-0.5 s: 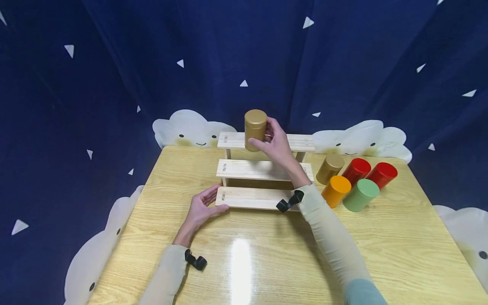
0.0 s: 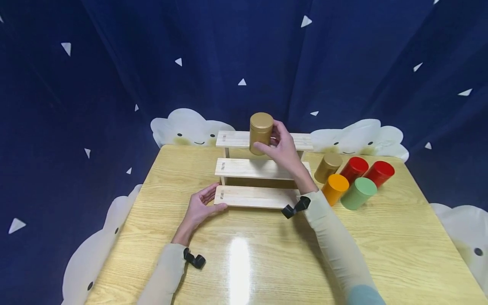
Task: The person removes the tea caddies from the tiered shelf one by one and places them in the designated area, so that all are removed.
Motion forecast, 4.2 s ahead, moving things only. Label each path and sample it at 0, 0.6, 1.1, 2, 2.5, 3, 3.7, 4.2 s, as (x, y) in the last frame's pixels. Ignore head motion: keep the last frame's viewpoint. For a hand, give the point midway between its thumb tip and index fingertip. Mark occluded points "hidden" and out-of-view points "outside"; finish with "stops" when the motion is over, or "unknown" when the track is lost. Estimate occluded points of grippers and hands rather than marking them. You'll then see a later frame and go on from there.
gold cylindrical tea caddy: (261, 133) (274, 142) (294, 149) (331, 161) (361, 163) (391, 164) (413, 175) (402, 188)
right hand: (263, 133) (277, 142) (296, 148) (332, 162) (362, 164) (392, 164) (414, 176) (403, 190)

